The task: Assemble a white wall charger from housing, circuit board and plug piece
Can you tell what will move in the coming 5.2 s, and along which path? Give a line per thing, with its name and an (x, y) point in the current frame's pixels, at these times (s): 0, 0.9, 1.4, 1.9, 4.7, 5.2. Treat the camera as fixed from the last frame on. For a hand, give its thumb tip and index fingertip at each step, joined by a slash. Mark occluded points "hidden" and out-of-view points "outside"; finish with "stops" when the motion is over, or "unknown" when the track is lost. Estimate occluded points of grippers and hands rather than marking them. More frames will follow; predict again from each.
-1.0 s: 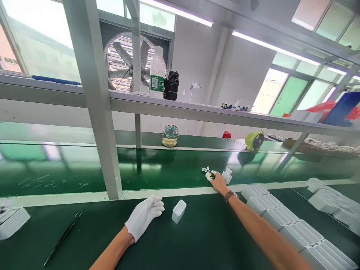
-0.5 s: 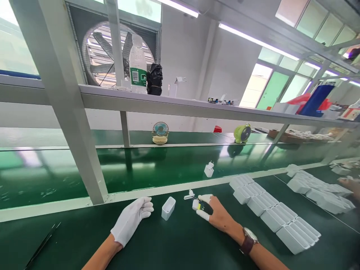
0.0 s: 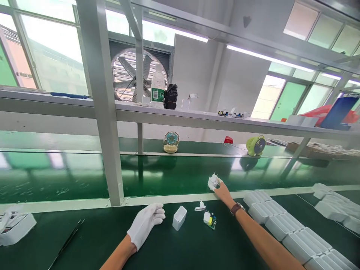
white charger with loose plug cap: (214, 182) (164, 236) (151, 234) (142, 233) hidden hidden
left hand: (160, 203)/(162, 208) (152, 237)/(145, 229) unknown
right hand: (212, 180)/(214, 177) (167, 262)/(174, 250) outside outside unknown

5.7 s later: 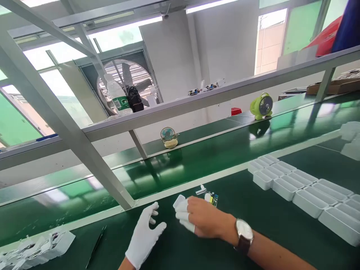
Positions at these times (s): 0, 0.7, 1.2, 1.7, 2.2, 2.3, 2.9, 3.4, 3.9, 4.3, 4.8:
white charger housing: (179, 203) (179, 208) (184, 209) (187, 212) (183, 214) (186, 210) (186, 218) (186, 223) (187, 224) (187, 224) (189, 226)
circuit board with wired plug piece: (211, 199) (212, 198) (209, 203) (206, 205) (189, 197) (190, 195) (184, 215) (183, 218) (182, 218) (183, 218) (186, 221)
left hand: (161, 223)/(157, 206) (182, 211)/(175, 188) (186, 221)/(178, 188) (187, 222)/(183, 195) (184, 228)/(180, 205) (184, 229)/(178, 204) (181, 227)/(177, 201) (180, 230)/(182, 205) (179, 230)/(183, 210) (179, 228)/(182, 215) (179, 231)/(184, 222)
right hand: (185, 224)/(183, 222) (223, 195)/(222, 199) (216, 208)/(203, 194) (215, 211)/(205, 195) (202, 203)/(192, 189) (199, 202)/(189, 188) (198, 224)/(186, 207) (196, 228)/(184, 209) (195, 227)/(183, 208) (196, 228)/(184, 209) (196, 231)/(184, 212)

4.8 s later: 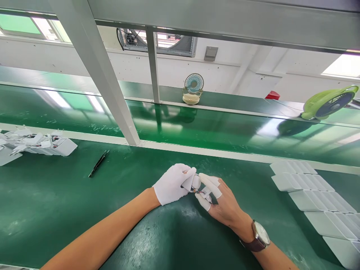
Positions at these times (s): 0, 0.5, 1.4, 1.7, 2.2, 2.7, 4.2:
circuit board with wired plug piece: (196, 184) (193, 189) (187, 173) stops
left hand: (184, 186)/(193, 183) (193, 187)/(194, 182) (194, 177)/(192, 168) (194, 178)/(194, 171) (196, 178)/(195, 174) (196, 179)/(193, 169) (195, 183)/(195, 172)
right hand: (202, 194)/(201, 177) (211, 187)/(204, 176) (200, 190)/(193, 180) (199, 191)/(192, 181) (199, 191)/(191, 182) (197, 191)/(196, 174) (196, 192)/(190, 183)

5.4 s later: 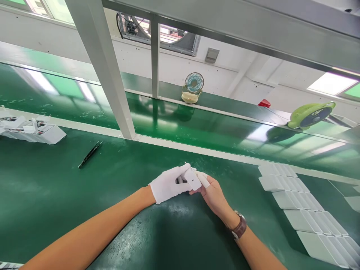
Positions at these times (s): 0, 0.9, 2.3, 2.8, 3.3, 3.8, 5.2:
white charger housing: (192, 179) (183, 181) (192, 175) (193, 180) (193, 182) (194, 184) (192, 175)
circuit board with wired plug piece: (187, 167) (185, 170) (200, 162) (196, 164) (192, 165) (188, 167) (200, 169)
left hand: (194, 186)/(195, 167) (176, 175)/(186, 166) (179, 175)/(188, 163) (190, 186)/(198, 174) (191, 189)/(198, 178) (194, 191)/(193, 189) (193, 186)/(194, 168)
right hand: (199, 174)/(188, 173) (191, 188)/(185, 178) (198, 175)/(196, 165) (198, 176)/(190, 176) (198, 175)/(188, 177) (198, 176)/(188, 173) (198, 180)/(197, 170)

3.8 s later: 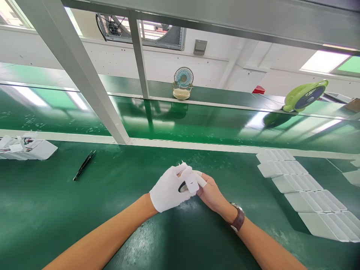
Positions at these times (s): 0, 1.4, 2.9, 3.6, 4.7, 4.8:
white charger housing: (191, 182) (188, 173) (191, 180) stops
circuit board with wired plug piece: (183, 166) (196, 165) hidden hidden hidden hidden
left hand: (192, 188)/(190, 187) (191, 183)/(191, 166) (191, 190)/(194, 167) (195, 192)/(192, 175) stops
right hand: (194, 174)/(184, 172) (195, 177)/(193, 167) (196, 173)/(188, 173) stops

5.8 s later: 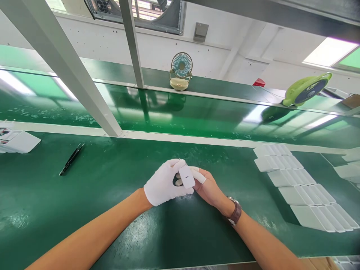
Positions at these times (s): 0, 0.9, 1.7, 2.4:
white charger housing: (187, 177) (186, 173) (181, 176) (178, 174)
circuit board with wired plug piece: hidden (189, 156) (181, 169) (176, 167)
left hand: (189, 189)/(187, 169) (189, 187)/(188, 169) (188, 184)/(184, 173) (182, 190)/(176, 171)
right hand: (192, 171)/(182, 168) (194, 170)/(188, 163) (188, 182)/(184, 169) (191, 181)/(187, 165)

